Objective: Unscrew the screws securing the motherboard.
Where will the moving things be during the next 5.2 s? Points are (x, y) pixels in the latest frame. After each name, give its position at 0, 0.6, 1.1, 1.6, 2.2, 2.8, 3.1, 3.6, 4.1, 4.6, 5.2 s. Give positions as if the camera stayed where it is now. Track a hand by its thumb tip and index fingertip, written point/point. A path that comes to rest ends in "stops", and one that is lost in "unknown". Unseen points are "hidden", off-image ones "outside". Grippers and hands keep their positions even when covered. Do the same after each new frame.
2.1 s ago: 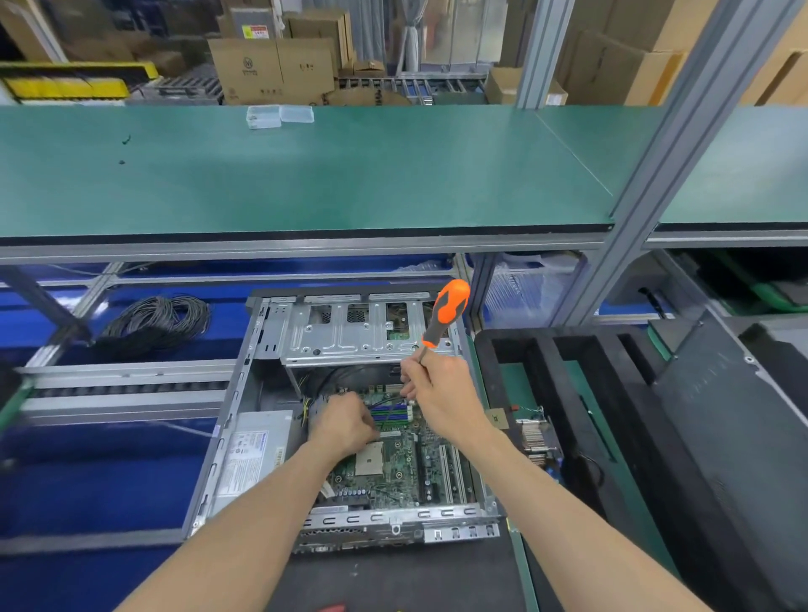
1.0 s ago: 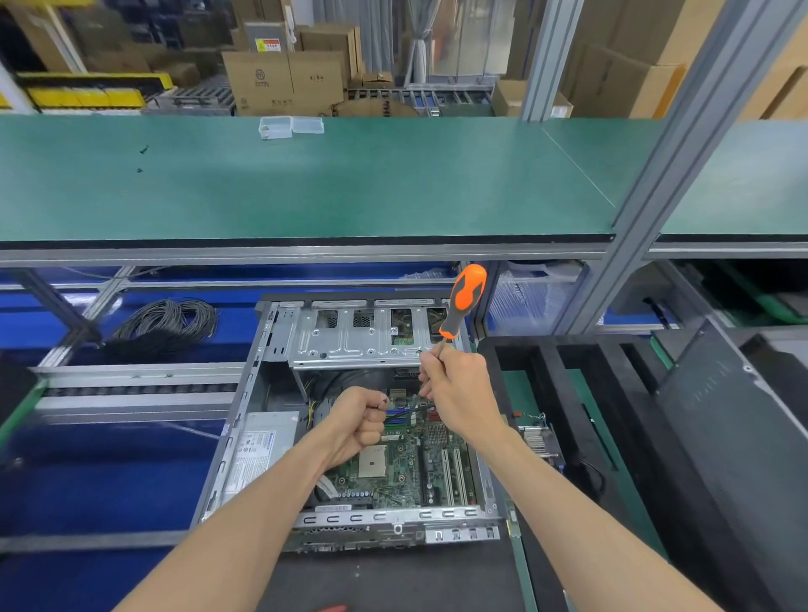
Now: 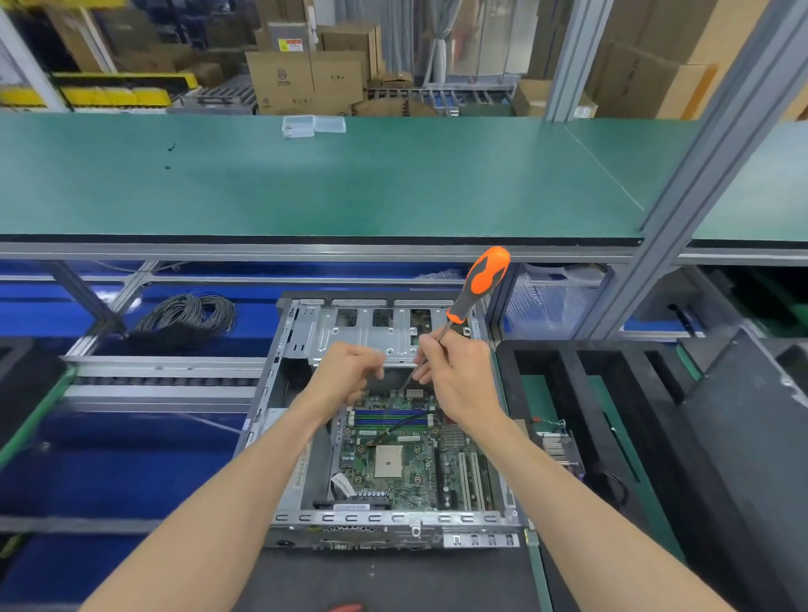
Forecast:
orange and gray screwdriver: (462, 305) (393, 336) (382, 339) (384, 338) (432, 310) (488, 296) (493, 295) (483, 302) (499, 302) (631, 256) (672, 374)
left hand: (383, 358)/(376, 380) (319, 389)/(322, 394) (317, 384)/(317, 391) (319, 384)/(319, 392) (335, 394)/(347, 390) (410, 402)/(390, 407) (387, 390)/(389, 402) (425, 394)/(432, 390) (458, 400)/(458, 400) (604, 424)/(602, 429) (625, 565)/(632, 582)
right hand: (428, 334)/(421, 358) (367, 356)/(362, 371) (361, 357)/(356, 374) (362, 355)/(357, 371) (403, 333)/(395, 352) (452, 321)/(443, 341) (462, 323)/(455, 346) (457, 331)/(458, 357) (474, 336)/(472, 362) (616, 304)/(609, 349) (676, 420)/(682, 459)

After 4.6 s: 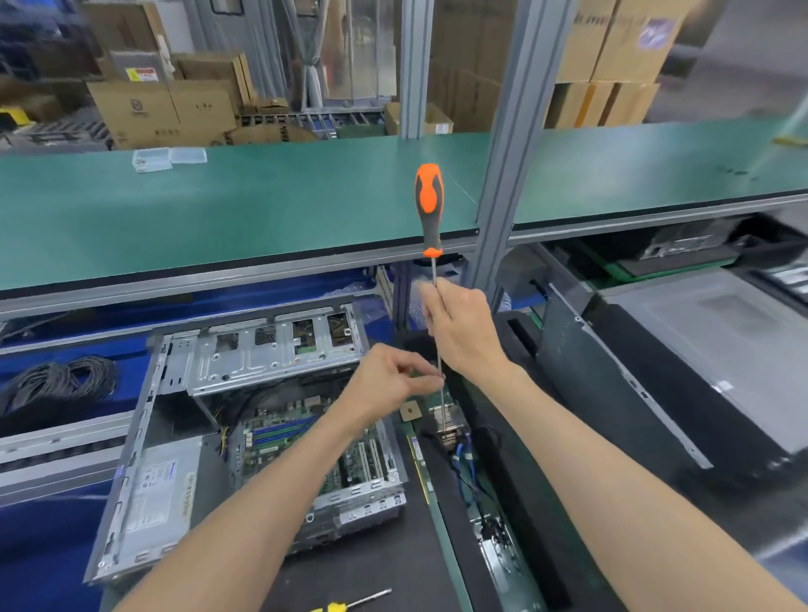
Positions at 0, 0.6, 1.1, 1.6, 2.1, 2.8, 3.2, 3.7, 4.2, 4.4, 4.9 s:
orange and gray screwdriver: (432, 241) (492, 328) (503, 350) (496, 338) (421, 236) (305, 324) (257, 334) (193, 352) (172, 357) (155, 341) (140, 399)
left hand: (444, 377)/(442, 382) (501, 493)/(504, 504) (499, 543)/(506, 549) (508, 501)/(535, 499) (440, 410)/(450, 425) (299, 451)/(295, 458) (282, 433)/(280, 437) (245, 447)/(244, 449) (226, 438)/(229, 425) (210, 435)/(216, 425) (203, 444)/(192, 456)
right hand: (431, 280)/(432, 316) (502, 363)/(510, 392) (513, 382)/(522, 410) (506, 370)/(514, 400) (421, 279)/(425, 314) (272, 343)/(283, 346) (225, 319)/(246, 321) (159, 341)/(176, 330) (140, 343)/(160, 334) (120, 322)/(141, 316) (107, 391)/(134, 374)

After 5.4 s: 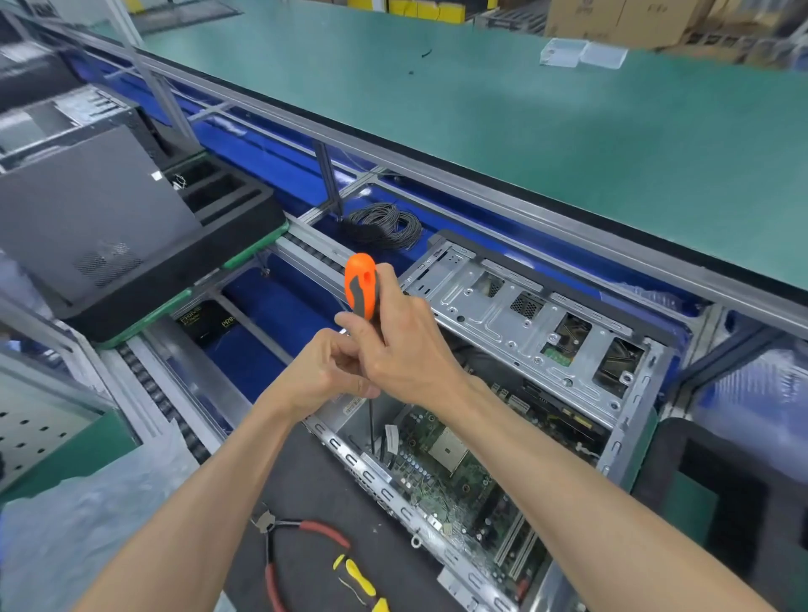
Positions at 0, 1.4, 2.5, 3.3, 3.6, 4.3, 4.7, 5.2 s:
orange and gray screwdriver: (366, 322) (351, 345) (358, 344) (371, 345) (380, 351) stops
left hand: (379, 388)/(379, 370) (371, 418)/(375, 402) (377, 416)/(360, 404) (386, 413)/(369, 402) (379, 392)/(391, 385) (381, 393)/(387, 388) (383, 398)/(385, 393) (388, 402)/(384, 394)
right hand: (342, 307)/(370, 301) (338, 337)/(336, 330) (309, 330)/(348, 323) (369, 333)/(342, 350) (325, 303)/(382, 311) (343, 303)/(356, 304) (333, 293)/(367, 291) (332, 300)/(362, 290)

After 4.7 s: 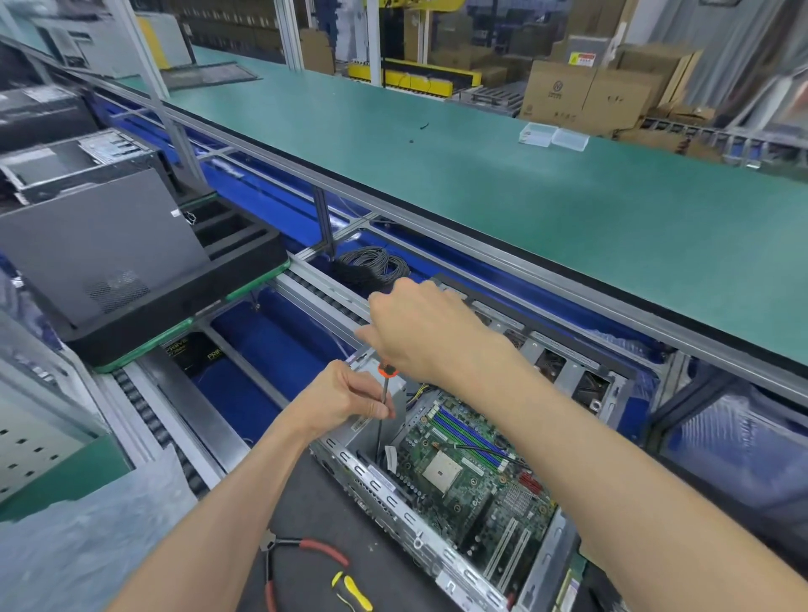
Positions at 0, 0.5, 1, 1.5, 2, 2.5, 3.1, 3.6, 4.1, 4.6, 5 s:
orange and gray screwdriver: (388, 368) (389, 374) (390, 372) (391, 369) (395, 372) (396, 371) (393, 373) (403, 356) (400, 357) (449, 320) (410, 355)
left hand: (389, 415)/(392, 410) (394, 417)/(391, 411) (391, 417)/(389, 414) (393, 416)/(388, 412) (397, 417)/(389, 412) (396, 423)/(387, 416) (397, 426)/(387, 418) (402, 423)/(388, 416) (374, 409)/(396, 406) (370, 403)/(402, 389) (376, 398)/(399, 394)
right hand: (359, 319)/(386, 319) (358, 325)/(382, 318) (357, 318)/(385, 311) (364, 330)/(396, 314) (359, 325)/(396, 315) (364, 322)/(393, 317) (378, 334)/(389, 336) (373, 349)/(404, 362) (386, 387)/(390, 402) (424, 348)/(423, 372) (396, 378)/(397, 398)

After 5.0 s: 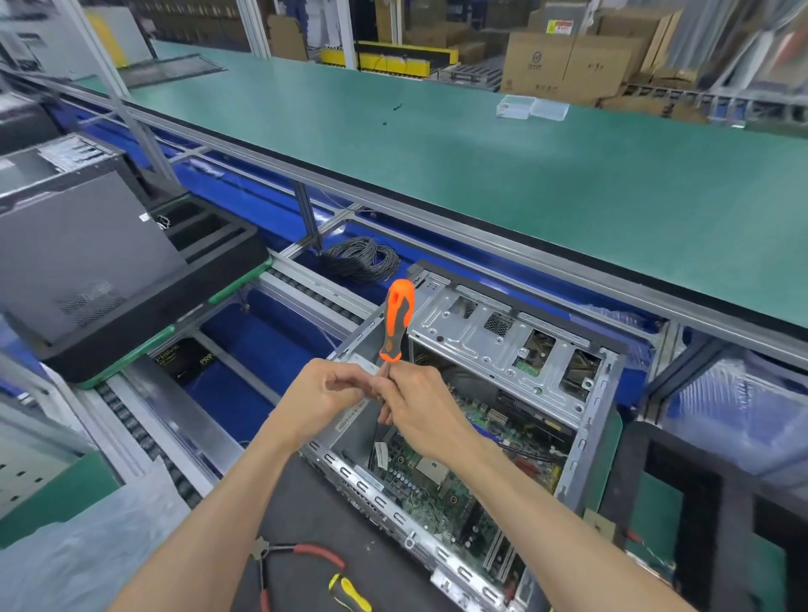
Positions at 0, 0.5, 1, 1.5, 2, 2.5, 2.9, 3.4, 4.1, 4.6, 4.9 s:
orange and gray screwdriver: (391, 347) (433, 290) (478, 260) (491, 274) (472, 321) (479, 341) (471, 372) (461, 389) (453, 422) (466, 445) (476, 456)
left hand: (358, 395)/(383, 389) (362, 402)/(388, 389) (422, 447)/(402, 424) (390, 355)/(401, 379) (463, 420)/(451, 406) (476, 476)/(471, 471) (466, 511)/(464, 500) (467, 527)/(468, 514) (463, 547)/(466, 531) (460, 546)/(463, 535) (456, 542)/(451, 533)
right hand: (377, 373)/(380, 394) (408, 322)/(408, 351) (453, 295)/(449, 325) (473, 303)/(473, 333) (458, 345)/(462, 368) (454, 334)/(479, 324) (454, 349)/(466, 297) (445, 366)/(456, 331) (419, 394)/(459, 389) (459, 452)/(459, 456) (453, 442)/(492, 450)

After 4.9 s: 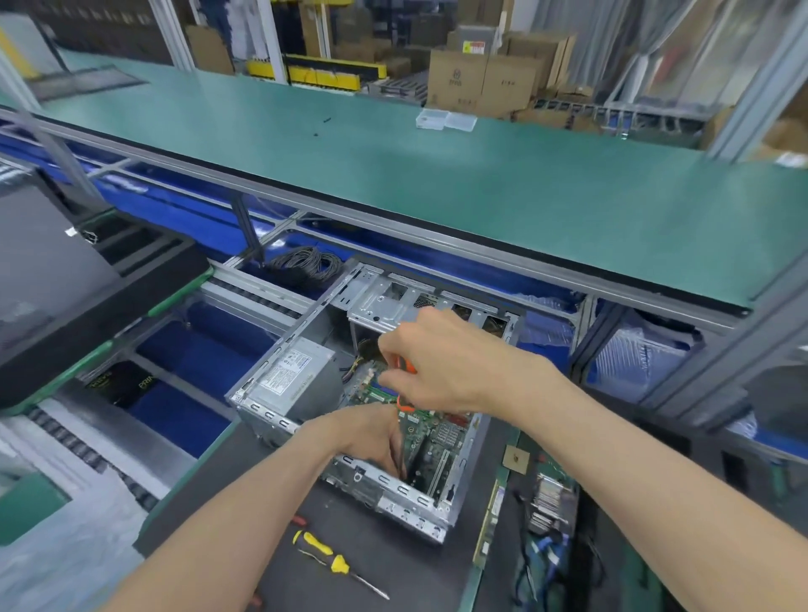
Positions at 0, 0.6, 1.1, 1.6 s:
orange and gray screwdriver: (404, 394) (417, 354) (394, 412) (410, 412)
left hand: (398, 475)/(395, 471) (398, 475)/(402, 467) (385, 464)/(393, 468) (382, 460)/(393, 477)
right hand: (376, 370)/(404, 370) (375, 315)/(398, 385) (367, 336)/(395, 359) (388, 412)/(372, 391)

